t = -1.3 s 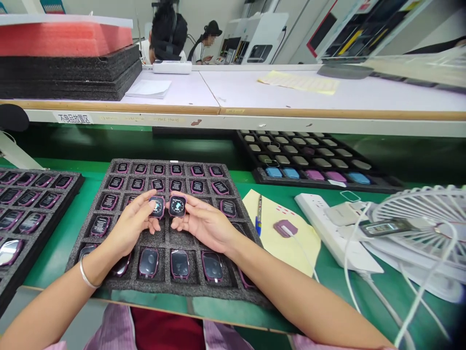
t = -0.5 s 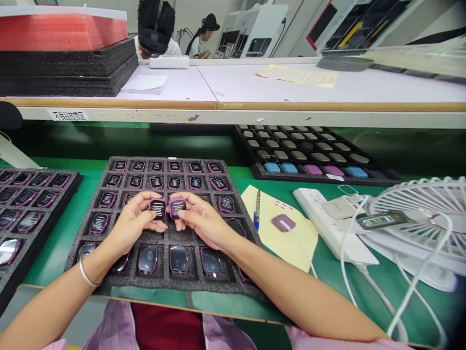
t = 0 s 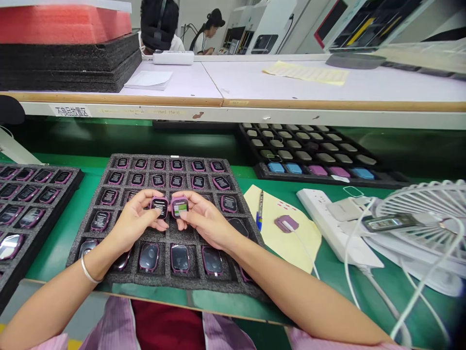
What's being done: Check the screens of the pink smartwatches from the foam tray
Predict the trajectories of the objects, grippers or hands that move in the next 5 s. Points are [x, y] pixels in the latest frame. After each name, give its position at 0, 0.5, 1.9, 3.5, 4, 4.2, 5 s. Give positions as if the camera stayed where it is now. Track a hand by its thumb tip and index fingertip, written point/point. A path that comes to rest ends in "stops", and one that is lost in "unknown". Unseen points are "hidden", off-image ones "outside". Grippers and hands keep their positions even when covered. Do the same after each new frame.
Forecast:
pink smartwatch: [159, 207] [159, 207] [161, 211] hidden [155, 186] stops
pink smartwatch: [180, 207] [179, 206] [180, 209] hidden [188, 188] [181, 189] [180, 194]

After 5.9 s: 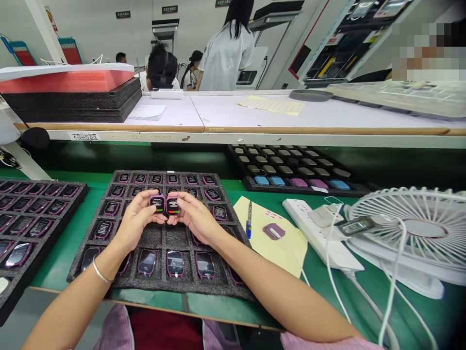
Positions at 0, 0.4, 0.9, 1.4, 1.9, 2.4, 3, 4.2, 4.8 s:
pink smartwatch: [157, 204] [155, 207] [155, 202] [153, 203] [159, 207] [160, 207] [158, 203] [158, 188] [159, 132]
pink smartwatch: [173, 205] [179, 206] [176, 204] [172, 203] [178, 206] [178, 206] [177, 203] [181, 189] [193, 134]
left hand: [159, 205]/[157, 192] [156, 200]/[154, 197] [158, 204]/[155, 192] [163, 211]/[155, 194] [161, 210]/[159, 195] [160, 210]/[159, 195] [158, 209]/[157, 191] [159, 197]/[159, 169] [161, 133]/[159, 100]
right hand: [174, 199]/[169, 196] [181, 192]/[174, 197] [179, 197]/[173, 194] [171, 213]/[169, 194] [173, 208]/[172, 196] [173, 212]/[173, 196] [177, 213]/[173, 194] [190, 177]/[176, 176] [207, 106]/[184, 115]

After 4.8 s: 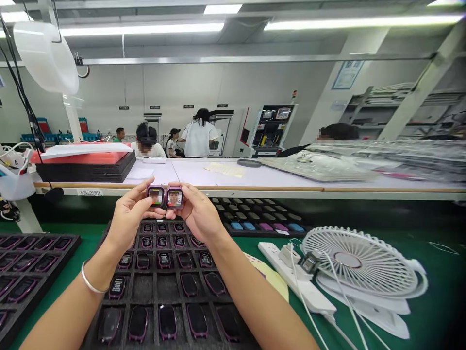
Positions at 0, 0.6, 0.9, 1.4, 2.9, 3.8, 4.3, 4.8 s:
pink smartwatch: [155, 195] [158, 166] [159, 162] [150, 209] [149, 259] [152, 258] [140, 244] [127, 228]
pink smartwatch: [174, 197] [179, 167] [180, 162] [170, 209] [167, 259] [168, 257] [178, 245] [189, 232]
left hand: [157, 197]/[155, 177] [144, 156]/[157, 147] [129, 141]/[158, 141] [150, 210]/[151, 190] [158, 262]/[151, 246] [157, 262]/[153, 244] unknown
right hand: [179, 185]/[169, 186] [184, 153]/[174, 155] [185, 148]/[175, 149] [175, 200]/[166, 197] [166, 263]/[161, 247] [167, 262]/[163, 245] unknown

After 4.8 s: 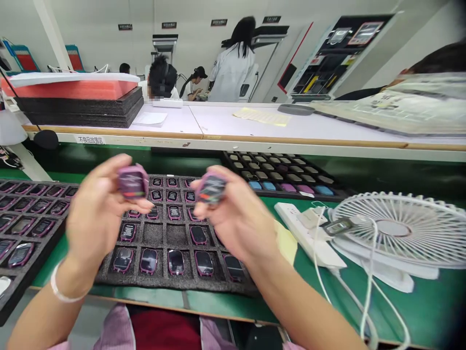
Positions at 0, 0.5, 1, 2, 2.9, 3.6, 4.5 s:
pink smartwatch: [133, 183] [157, 207] [156, 209] stops
pink smartwatch: [211, 189] [175, 208] [174, 210] stops
left hand: [132, 183]/[141, 170] [163, 215]/[159, 195] [164, 217]/[158, 201] [163, 215]/[161, 204] [164, 214]/[160, 202] [163, 221]/[161, 199] [164, 216]/[159, 202]
right hand: [203, 189]/[190, 183] [175, 219]/[172, 198] [172, 219]/[170, 202] [175, 221]/[171, 205] [172, 219]/[170, 204] [177, 209]/[172, 203] [173, 217]/[172, 204]

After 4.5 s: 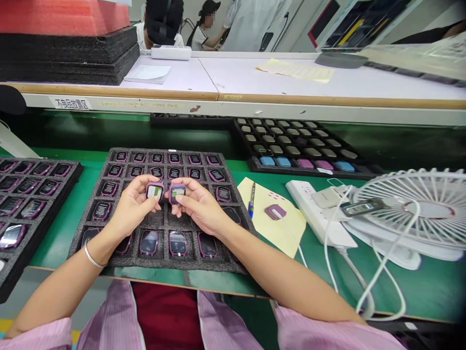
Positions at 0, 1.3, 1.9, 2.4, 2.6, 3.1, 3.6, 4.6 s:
left hand: [163, 197]/[157, 182] [160, 197]/[157, 179] [161, 190]/[156, 185] [162, 198]/[156, 179] [160, 202]/[157, 178] [157, 185]/[154, 182] [161, 194]/[157, 180] [163, 197]/[157, 180]
right hand: [174, 198]/[173, 183] [172, 203]/[171, 182] [174, 191]/[172, 189] [171, 203]/[173, 184] [173, 204]/[174, 183] [174, 204]/[174, 184] [173, 198]/[175, 185] [183, 182]/[176, 179]

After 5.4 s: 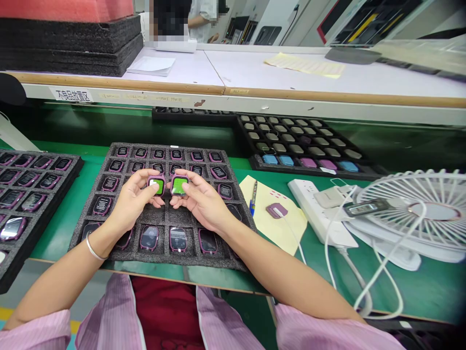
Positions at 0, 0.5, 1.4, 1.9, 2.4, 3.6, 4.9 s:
pink smartwatch: [156, 186] [156, 185] [155, 184] [156, 184] [158, 181] [154, 189] [151, 208]
left hand: [162, 186]/[157, 174] [158, 185]/[157, 174] [157, 187]/[155, 172] [155, 190]/[155, 172] [159, 192]/[157, 167] [167, 193]/[159, 177] [209, 215]/[199, 210]
right hand: [180, 186]/[176, 173] [180, 190]/[175, 173] [182, 184]/[175, 174] [181, 185]/[174, 175] [181, 184]/[175, 174] [183, 186]/[173, 177] [229, 208]/[239, 213]

